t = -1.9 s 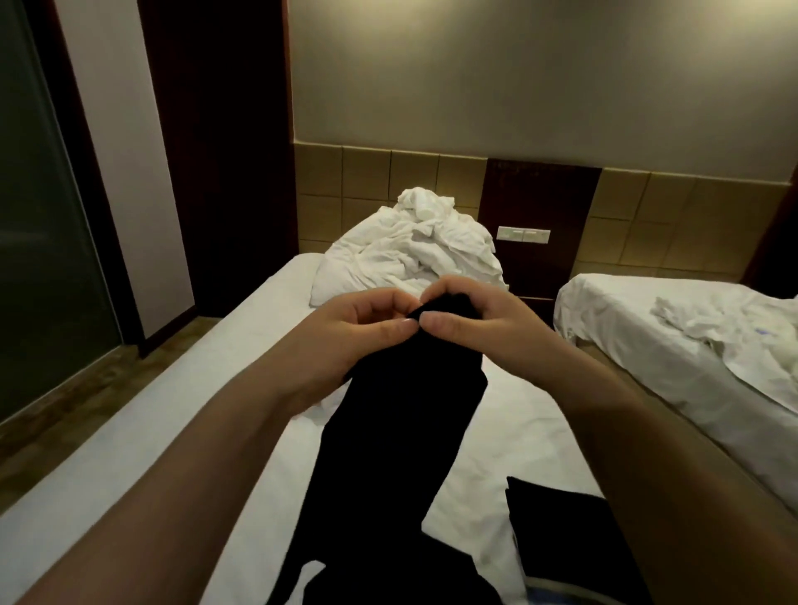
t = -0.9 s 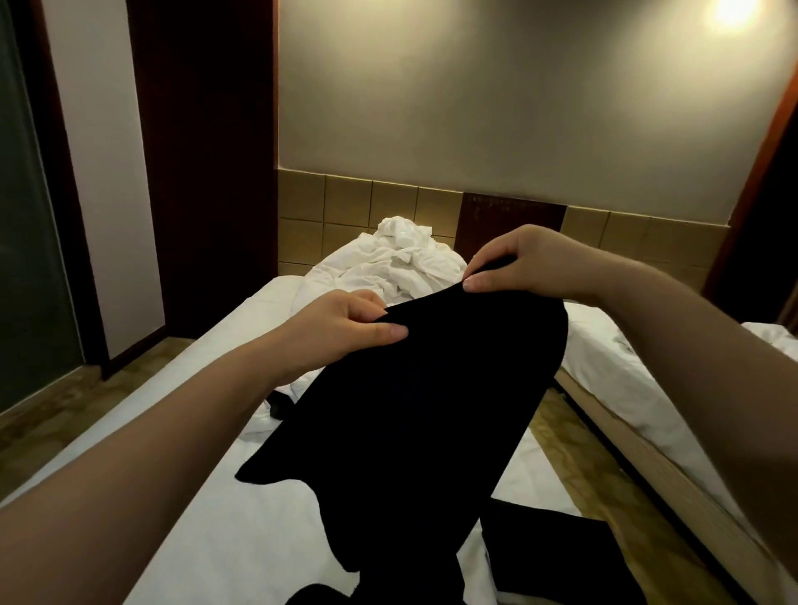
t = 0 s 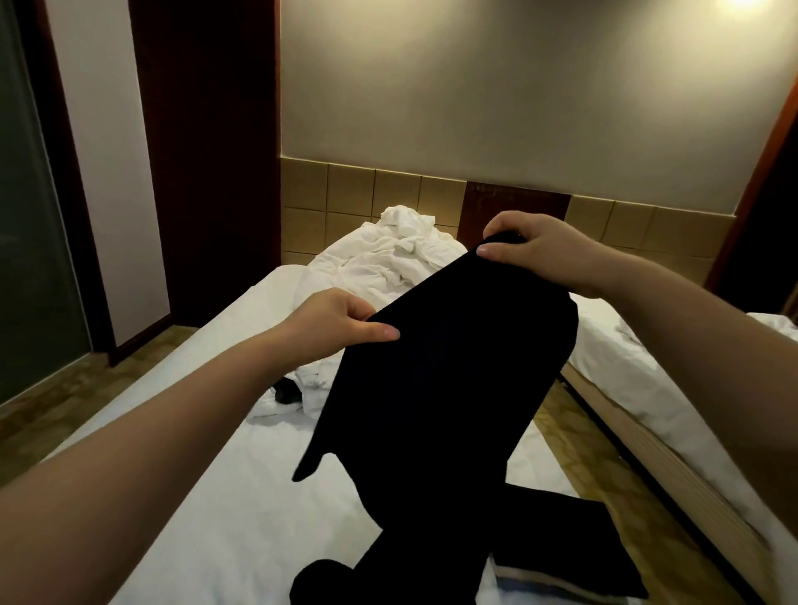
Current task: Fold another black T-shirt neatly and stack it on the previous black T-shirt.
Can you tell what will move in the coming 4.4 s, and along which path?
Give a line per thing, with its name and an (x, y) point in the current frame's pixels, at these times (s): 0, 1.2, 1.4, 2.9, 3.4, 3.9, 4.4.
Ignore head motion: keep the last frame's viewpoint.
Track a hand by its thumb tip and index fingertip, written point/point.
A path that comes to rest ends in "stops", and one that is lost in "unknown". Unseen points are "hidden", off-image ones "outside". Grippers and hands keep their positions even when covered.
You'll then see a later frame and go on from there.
black T-shirt: (443, 405) (442, 337) (414, 316) (408, 416) (425, 303) (431, 284) (397, 497)
left hand: (397, 326)/(381, 336) (372, 158)/(356, 170) (361, 133)/(347, 151) (324, 317)/(323, 331) (375, 184)/(375, 183) (369, 242)/(366, 243) (290, 577)/(284, 597)
right hand: (477, 244)/(476, 243) (493, 178)/(482, 160) (503, 154)/(488, 142) (492, 320)/(485, 321) (475, 184)/(487, 172) (481, 247)/(496, 235) outside/(454, 569)

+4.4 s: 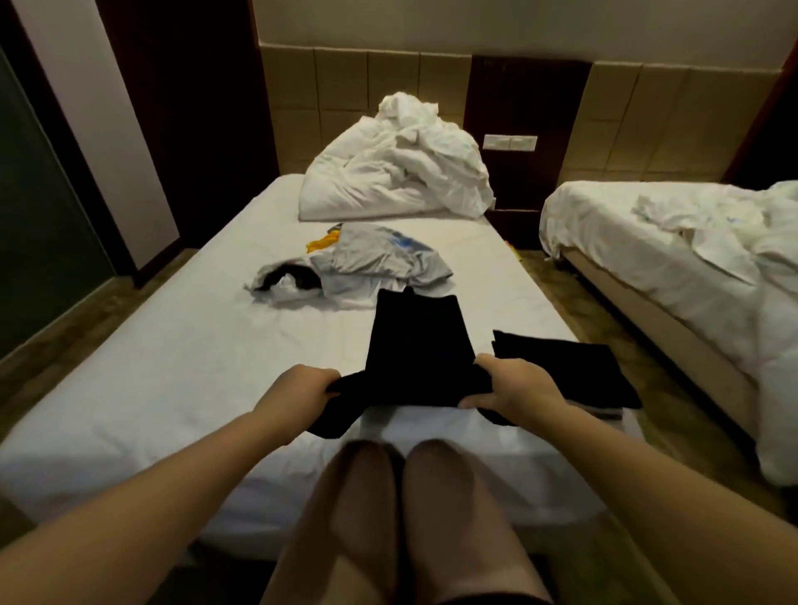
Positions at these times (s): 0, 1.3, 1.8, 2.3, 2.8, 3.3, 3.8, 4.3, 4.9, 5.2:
black T-shirt: (418, 355) (416, 430) (416, 430) (419, 410) (417, 401) (423, 395) (418, 388) (416, 399) (418, 409) (416, 425)
left hand: (332, 383)/(330, 398) (371, 405)/(380, 405) (389, 334)/(390, 338) (400, 321)/(392, 314) (385, 303)/(376, 297) (385, 298)/(385, 298) (383, 295)/(383, 294) (377, 301)/(368, 307) (373, 324)/(368, 337) (366, 376)/(358, 377)
right hand: (458, 400)/(471, 373) (446, 417)/(460, 426) (433, 329)/(441, 339) (425, 320)/(427, 318) (433, 301)/(436, 298) (455, 300)/(455, 298) (451, 293)/(457, 296) (456, 301)/(465, 313) (462, 323)/(479, 330) (468, 371)/(481, 367)

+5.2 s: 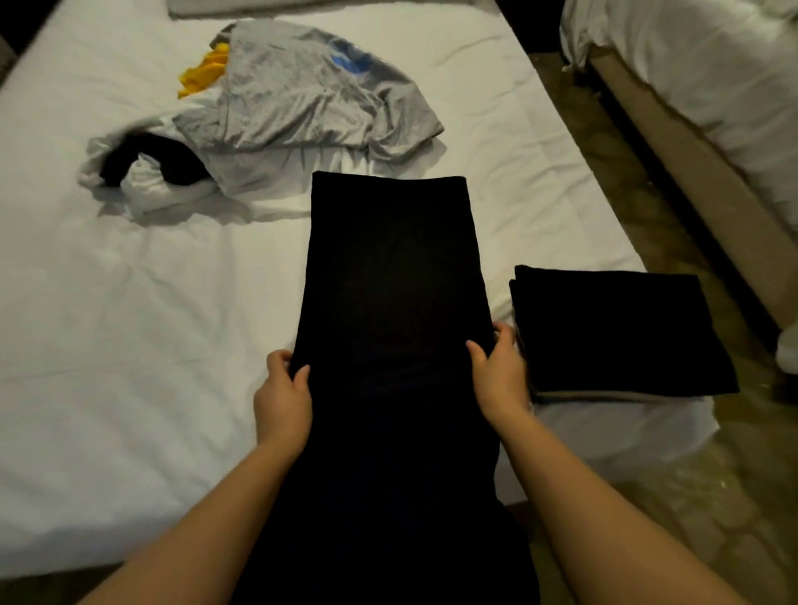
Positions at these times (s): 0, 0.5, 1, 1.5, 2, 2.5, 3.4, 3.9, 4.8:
black T-shirt: (393, 380) (395, 408) (401, 446) (399, 447) (396, 453) (394, 452) (393, 429) (404, 424) (403, 434)
left hand: (304, 365)/(293, 361) (289, 492)/(248, 450) outside/(222, 603) outside/(243, 604) outside outside outside outside outside/(260, 578)
right hand: (471, 337)/(490, 322) (471, 491)/(501, 439) outside outside outside outside outside/(322, 585) outside/(350, 541) (354, 527)/(343, 485)

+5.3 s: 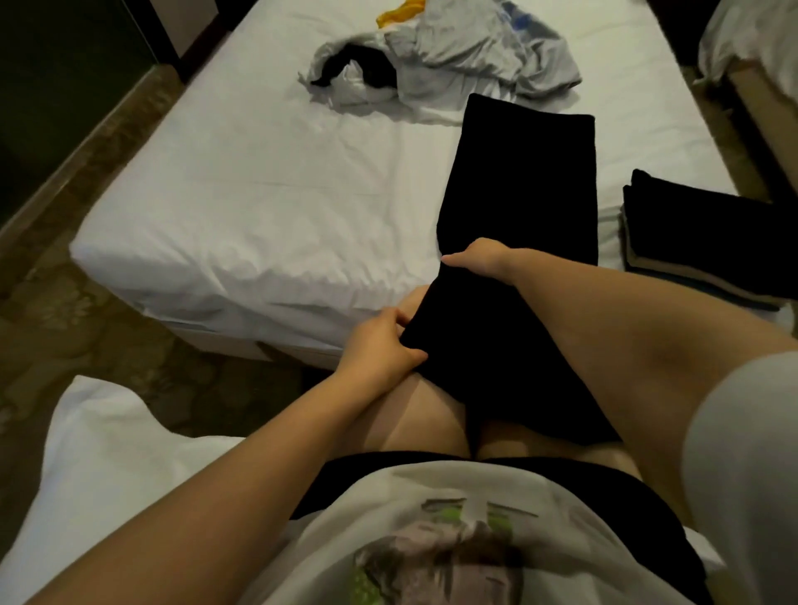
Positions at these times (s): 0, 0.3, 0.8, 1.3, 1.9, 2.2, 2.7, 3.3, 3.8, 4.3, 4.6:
black T-shirt: (511, 268) (511, 275) (513, 272) (516, 268) (528, 281) (531, 266) (538, 263) (532, 289) (548, 196) (505, 230) (505, 227)
left hand: (425, 347)/(411, 324) (411, 348)/(426, 297) (426, 342)/(421, 310) (416, 350)/(438, 302) (457, 412)/(451, 340) (449, 390)/(454, 346) (422, 345)/(442, 331) (424, 365)/(442, 369) (498, 156)/(466, 171) (471, 153)/(477, 158) (481, 160)/(487, 176)
right hand: (441, 257)/(459, 259) (454, 242)/(450, 245) (440, 270)/(453, 278) (468, 283)/(480, 254) (485, 440)/(491, 359) (571, 398)/(556, 361) (596, 365)/(588, 357) (586, 385)/(578, 372) (635, 165)/(651, 141) (563, 161)/(571, 159) (562, 159)/(570, 163)

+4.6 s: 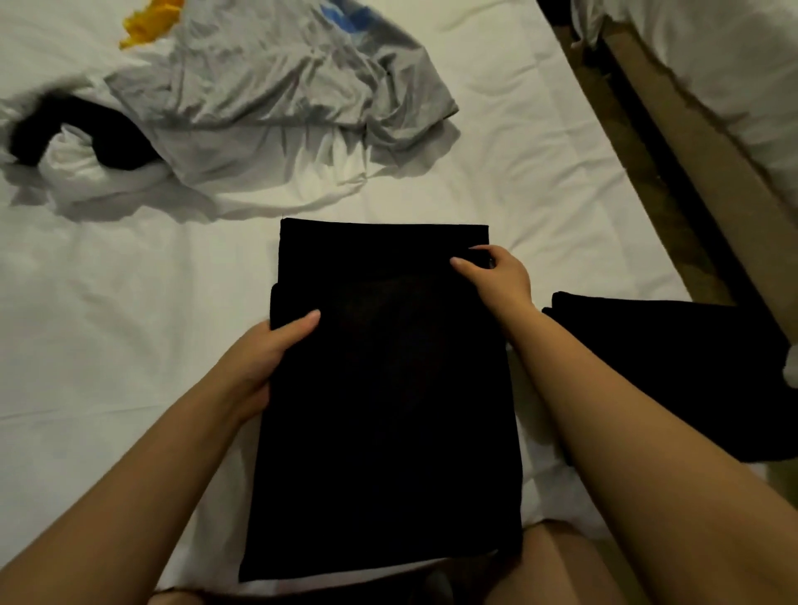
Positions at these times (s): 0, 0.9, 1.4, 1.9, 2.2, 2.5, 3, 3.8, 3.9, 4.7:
black T-shirt: (387, 393) (387, 377) (386, 371) (390, 395) (390, 435) (391, 516) (395, 465) (392, 404) (390, 405) (615, 365)
left hand: (320, 315)/(343, 313) (281, 275)/(334, 282) (306, 449)/(276, 395) (283, 587)/(281, 521) outside/(255, 599) outside (236, 508)/(234, 496) (283, 338)/(250, 336) (282, 368)/(236, 363) (568, 337)/(539, 346)
right hand: (451, 258)/(463, 253) (456, 251)/(468, 253) (460, 466)/(507, 413) (500, 565)/(502, 508) outside/(530, 576) outside (565, 478)/(548, 463) (489, 341)/(516, 331) (482, 367)/(521, 354) outside/(797, 320)

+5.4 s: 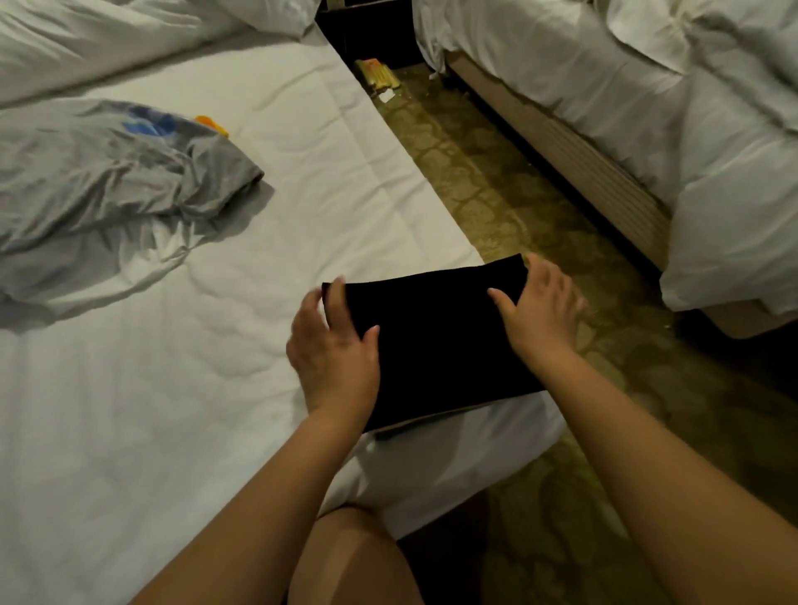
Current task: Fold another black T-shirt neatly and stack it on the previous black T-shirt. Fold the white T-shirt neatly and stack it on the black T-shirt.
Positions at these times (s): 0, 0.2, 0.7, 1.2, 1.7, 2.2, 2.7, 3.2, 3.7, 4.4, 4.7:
black T-shirt: (434, 343) (436, 342) (423, 326) stops
white T-shirt with small logo: (94, 268) (94, 268) (94, 268) (94, 268) (84, 273) (61, 322) outside hidden hidden hidden hidden
left hand: (374, 322)/(336, 282) (417, 332)/(400, 289) (318, 324)/(322, 312) (36, 290)/(39, 306) (94, 313)/(96, 302) (70, 384)/(90, 407) unknown
right hand: (494, 284)/(527, 256) (438, 327)/(445, 285) (388, 293)/(386, 295) (128, 254)/(160, 260) (117, 290)/(128, 289) (109, 374)/(136, 365) outside unknown

